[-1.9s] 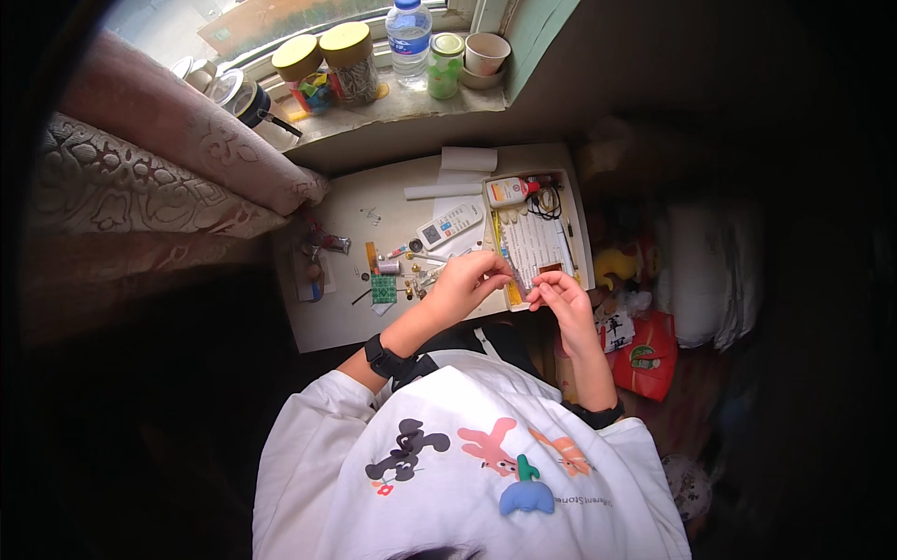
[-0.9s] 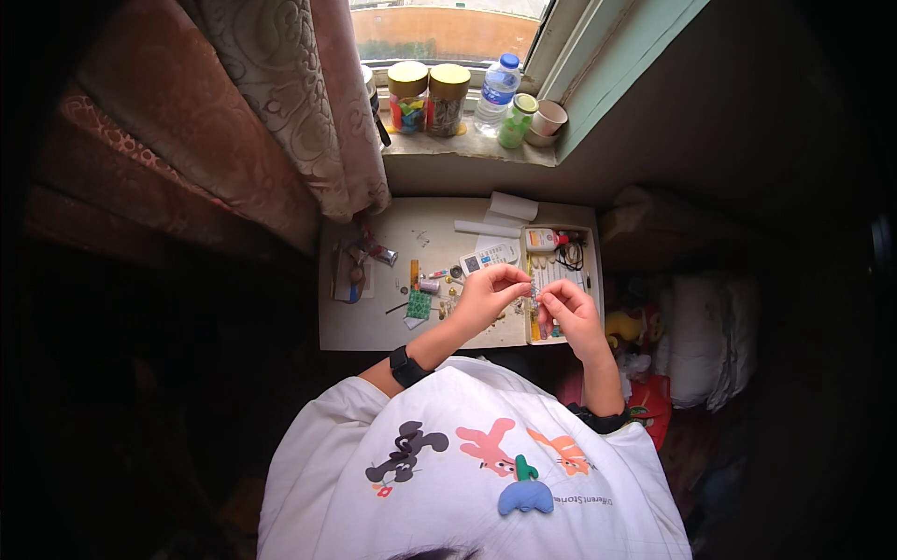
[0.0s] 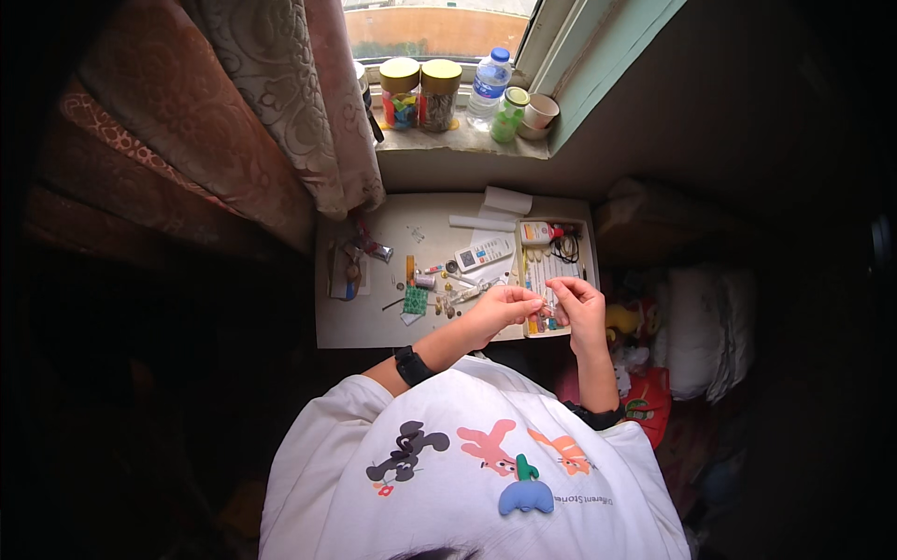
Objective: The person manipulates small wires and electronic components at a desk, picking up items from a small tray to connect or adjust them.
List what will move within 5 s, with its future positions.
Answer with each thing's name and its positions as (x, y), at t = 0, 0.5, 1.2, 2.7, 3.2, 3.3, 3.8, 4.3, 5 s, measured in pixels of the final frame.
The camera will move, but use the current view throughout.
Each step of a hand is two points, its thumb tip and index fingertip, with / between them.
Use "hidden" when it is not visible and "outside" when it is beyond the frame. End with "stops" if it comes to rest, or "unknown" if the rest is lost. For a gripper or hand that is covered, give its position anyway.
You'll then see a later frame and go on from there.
thin wire strung with small parts: (547, 297) (552, 303) (552, 309) (571, 324) (574, 327) (571, 322) (554, 300) (530, 292) (531, 283)
tiny bead-like component: hidden hidden hidden hidden hidden hidden (522, 294) (528, 283) (531, 272)
left hand: (539, 303)/(544, 307) (535, 305)/(541, 310) (537, 311)/(541, 319) (501, 301)/(505, 296) (504, 296)/(499, 294) (501, 294)/(494, 292) (519, 295)/(511, 292) (524, 289)/(525, 276) (529, 275)/(529, 277)
right hand: (554, 285)/(548, 283) (569, 286)/(563, 290) (561, 290)/(557, 294) (583, 325)/(582, 317) (584, 330)/(581, 323) (579, 324)/(575, 318) (559, 296)/(555, 290) (531, 292)/(532, 292) (540, 279)/(536, 273)

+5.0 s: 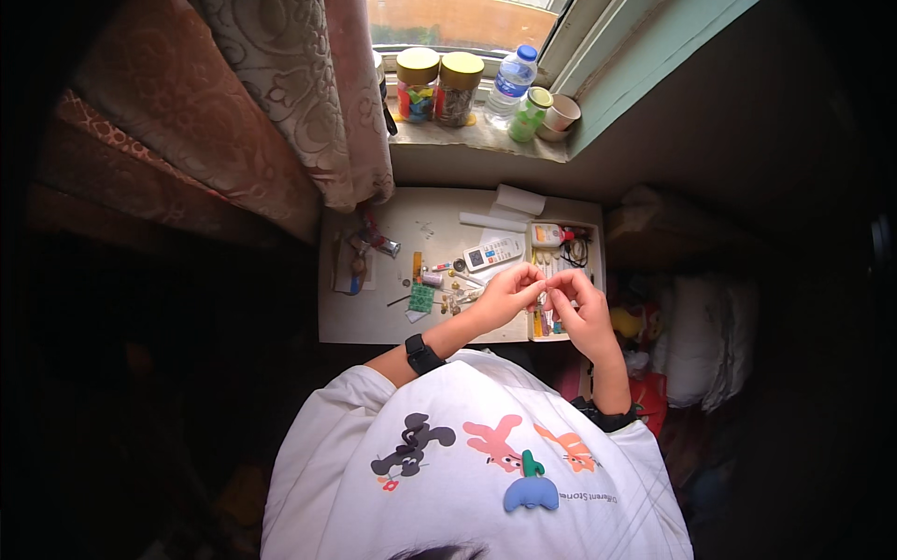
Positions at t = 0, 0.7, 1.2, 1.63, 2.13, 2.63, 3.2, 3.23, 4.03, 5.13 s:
thin wire strung with small parts: (544, 294) (560, 295) (565, 301) (572, 306) (576, 307) (579, 319) (591, 359) (591, 359) (535, 304) (558, 295)
tiny bead-like component: hidden hidden hidden hidden hidden hidden hidden hidden (533, 296) (556, 285)
left hand: (542, 284)/(542, 286) (546, 295)/(546, 304) (543, 295)/(544, 303) (537, 292)/(543, 301) (529, 293)/(531, 294) (491, 294)/(491, 295) (513, 296)/(513, 295) (513, 296)/(512, 294) (525, 303)/(529, 295) (550, 288)/(552, 290)
right hand: (555, 292)/(551, 286) (574, 286)/(576, 278) (585, 295)/(589, 288) (593, 300)/(597, 295) (589, 300)/(591, 295) (588, 316)/(587, 311) (601, 358)/(601, 353) (601, 358)/(601, 353) (538, 295)/(535, 301) (563, 293)/(564, 286)

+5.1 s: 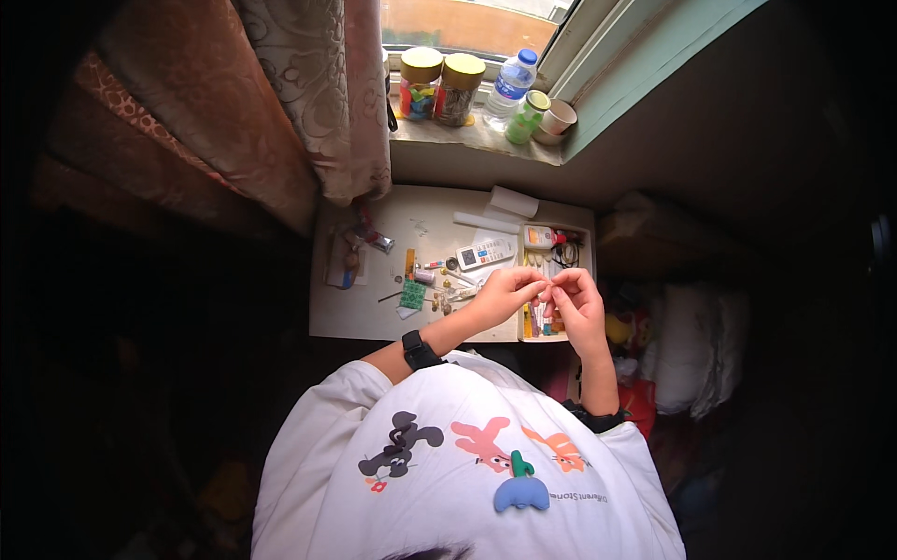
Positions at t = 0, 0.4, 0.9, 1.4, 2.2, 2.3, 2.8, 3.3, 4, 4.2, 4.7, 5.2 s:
thin wire strung with small parts: (549, 291) (564, 297) (565, 297) (565, 293) (579, 302) (579, 305) (572, 335) (578, 357) (538, 303) (530, 296) (544, 283) (558, 289)
tiny bead-like component: (548, 283) (560, 297) hidden hidden hidden hidden hidden hidden hidden hidden hidden hidden
left hand: (541, 284)/(544, 287) (556, 299)/(560, 305) (547, 293)/(548, 301) (540, 285)/(543, 293) (528, 288)/(534, 290) (519, 288)/(523, 289) (497, 306)/(498, 305) (504, 310)/(503, 309) (532, 297)/(537, 295) (521, 293)/(525, 290) (540, 285)/(545, 285) (543, 293)/(546, 299)
right hand: (555, 289)/(556, 282) (572, 285)/(573, 279) (579, 289)/(582, 283) (588, 291)/(593, 284) (592, 293)/(595, 286) (592, 295)/(594, 288) (586, 332)/(585, 327) (591, 355)/(590, 351) (540, 306)/(542, 303) (531, 296)/(533, 294) (546, 282)/(547, 274) (567, 280)/(570, 273)

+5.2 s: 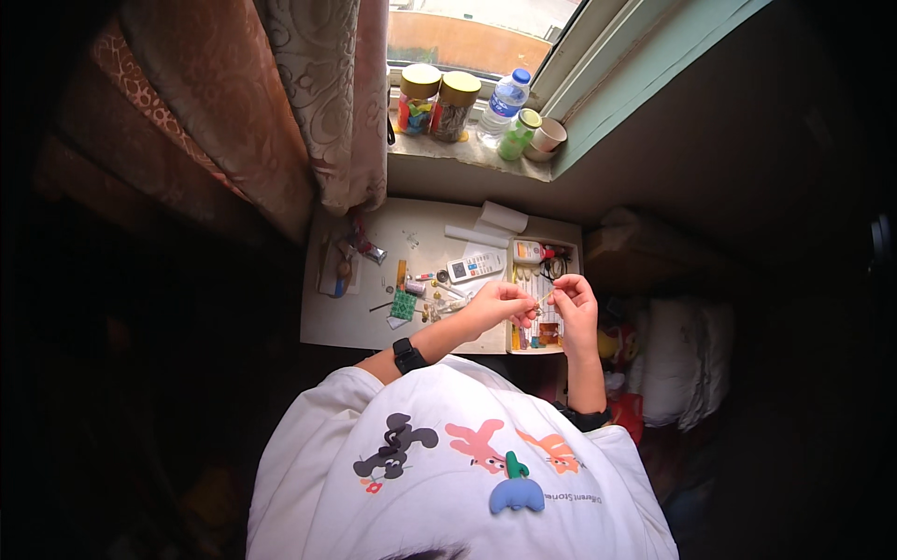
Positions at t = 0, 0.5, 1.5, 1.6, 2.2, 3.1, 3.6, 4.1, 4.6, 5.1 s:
thin wire strung with small parts: (545, 298) (538, 303) (571, 336) (575, 339) (566, 336) (551, 362) (552, 362) (553, 361) (535, 341) (533, 318)
tiny bead-like component: hidden hidden hidden hidden hidden hidden hidden hidden (483, 299) (511, 295)
left hand: (531, 302)/(534, 308) (518, 294)/(520, 301) (552, 351)/(560, 346) (555, 352)/(563, 350) (536, 346)/(544, 339) (494, 317)/(496, 315) (493, 314)/(494, 311) (490, 306)/(489, 304) (481, 303)/(482, 300) (502, 299)/(509, 293)
right hand: (554, 290)/(557, 283) (558, 302)/(563, 296) (587, 329)/(586, 321) (595, 331)/(594, 322) (601, 328)/(601, 319) (567, 363)/(566, 357) unknown

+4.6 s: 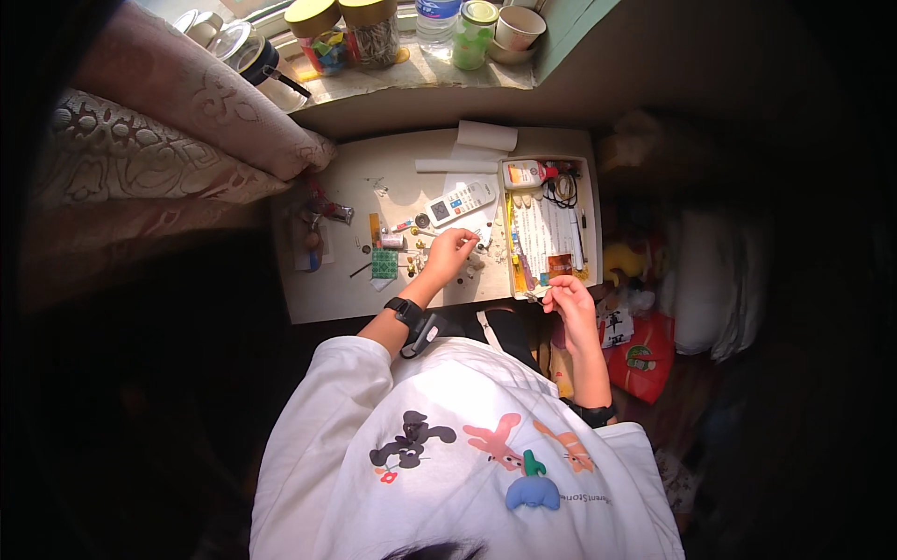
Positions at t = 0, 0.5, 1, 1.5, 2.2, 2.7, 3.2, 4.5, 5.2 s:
thin wire strung with small parts: (538, 294) (528, 275) (502, 273) (504, 274) (529, 270) (528, 274) (530, 280) (548, 276) (572, 322)
tiny bead-like component: (476, 239) (497, 248) (499, 258) (505, 260) hidden hidden hidden hidden hidden
left hand: (474, 245)/(475, 240) (486, 255)/(494, 246) (489, 267)/(495, 252) (501, 264)/(500, 260) (511, 282)/(515, 285) (504, 274)/(508, 283) (506, 270)/(509, 279) (484, 245)/(488, 240) (500, 253)/(501, 248)
right hand: (555, 288)/(552, 283) (535, 265)/(528, 264) (505, 269)/(502, 271) (508, 273)/(506, 265) (541, 260)/(539, 253) (551, 269)/(557, 262) (556, 276)/(563, 270) (562, 272)/(561, 263) (589, 319)/(587, 312)

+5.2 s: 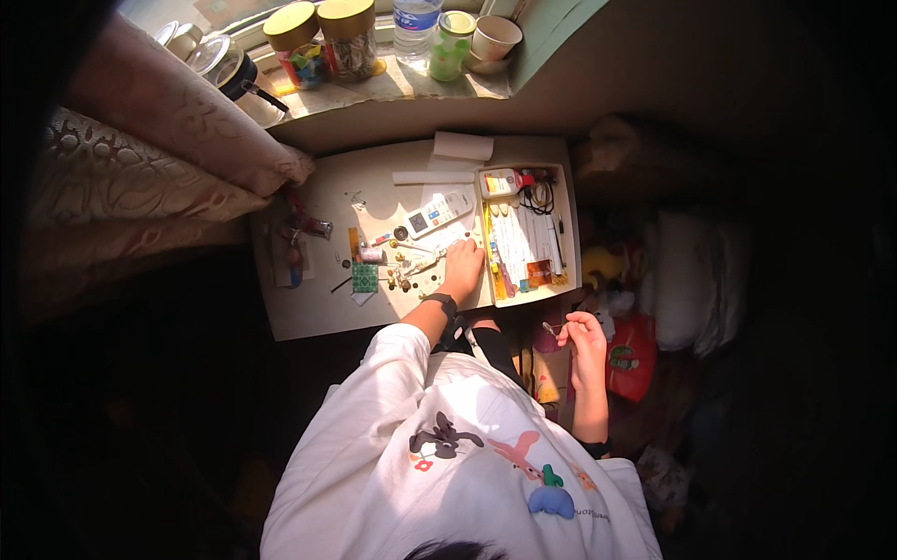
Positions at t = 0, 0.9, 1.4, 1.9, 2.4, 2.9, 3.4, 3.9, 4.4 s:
thin wire strung with small parts: (554, 328) (546, 318) (543, 314) (472, 323) hidden hidden hidden (544, 323) (554, 324)
left hand: (479, 263)/(480, 258) (472, 256)/(473, 254) (473, 253)/(472, 251) (432, 268)/(434, 267) (408, 273)/(411, 271) (426, 276)/(429, 279) (490, 283)/(499, 288) (518, 232)/(524, 232) (499, 238)/(500, 231)
right hand: (571, 324)/(568, 317) (560, 315)/(557, 309) (557, 311)/(554, 306) (473, 315)/(476, 312) (466, 301)/(470, 299) (464, 304)/(467, 303) (492, 294)/(496, 292) (547, 318)/(548, 316) (557, 319)/(559, 317)

